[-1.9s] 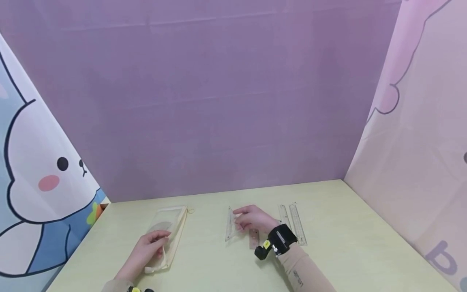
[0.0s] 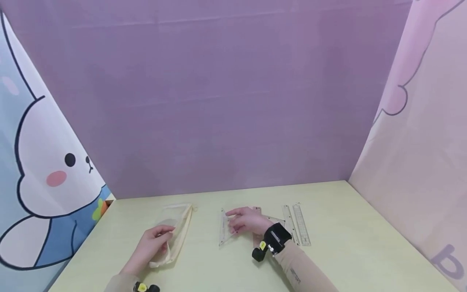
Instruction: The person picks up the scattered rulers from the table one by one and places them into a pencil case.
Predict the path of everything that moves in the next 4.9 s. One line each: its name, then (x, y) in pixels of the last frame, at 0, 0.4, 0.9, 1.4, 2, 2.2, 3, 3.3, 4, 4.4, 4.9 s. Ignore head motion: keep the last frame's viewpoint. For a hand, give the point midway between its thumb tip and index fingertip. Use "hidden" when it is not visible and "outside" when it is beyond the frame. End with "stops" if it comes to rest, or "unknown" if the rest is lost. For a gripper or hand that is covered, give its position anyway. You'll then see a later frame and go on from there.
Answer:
long clear set square: hidden (220, 229) (206, 228) (195, 228) (186, 229) (182, 229) hidden hidden hidden hidden hidden

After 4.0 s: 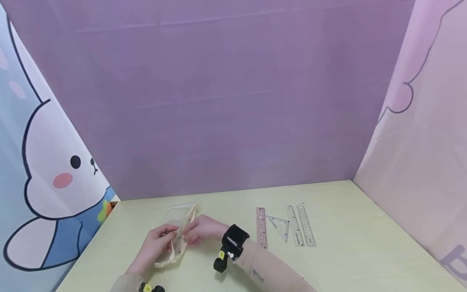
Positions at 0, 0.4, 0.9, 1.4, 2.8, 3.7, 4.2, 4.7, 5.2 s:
right hand: (183, 237) (206, 222) (246, 208) (260, 213) (257, 221) (254, 211) (257, 210) (257, 218) (257, 215)

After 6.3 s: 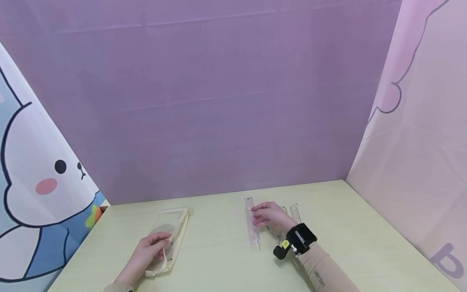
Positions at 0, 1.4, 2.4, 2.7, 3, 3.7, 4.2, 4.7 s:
pink straight ruler: (252, 221) (251, 222) (231, 227) (220, 231) (211, 231) (190, 230) (181, 233) (174, 237)
right hand: (252, 213) (251, 215) (229, 220) (218, 223) (209, 223) (191, 223) (181, 226) (175, 231)

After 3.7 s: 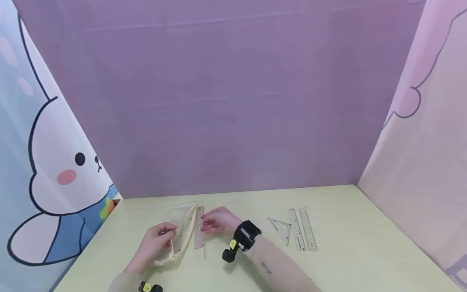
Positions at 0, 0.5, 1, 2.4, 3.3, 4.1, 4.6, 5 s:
pink straight ruler: (199, 227) (190, 230) (184, 233) (174, 233) hidden hidden hidden hidden
left hand: (175, 231) (176, 231) (177, 231) (178, 231) (176, 232) (169, 224) stops
right hand: (200, 220) (191, 223) (185, 227) (177, 234) (200, 225) (278, 219) (283, 233) (281, 234)

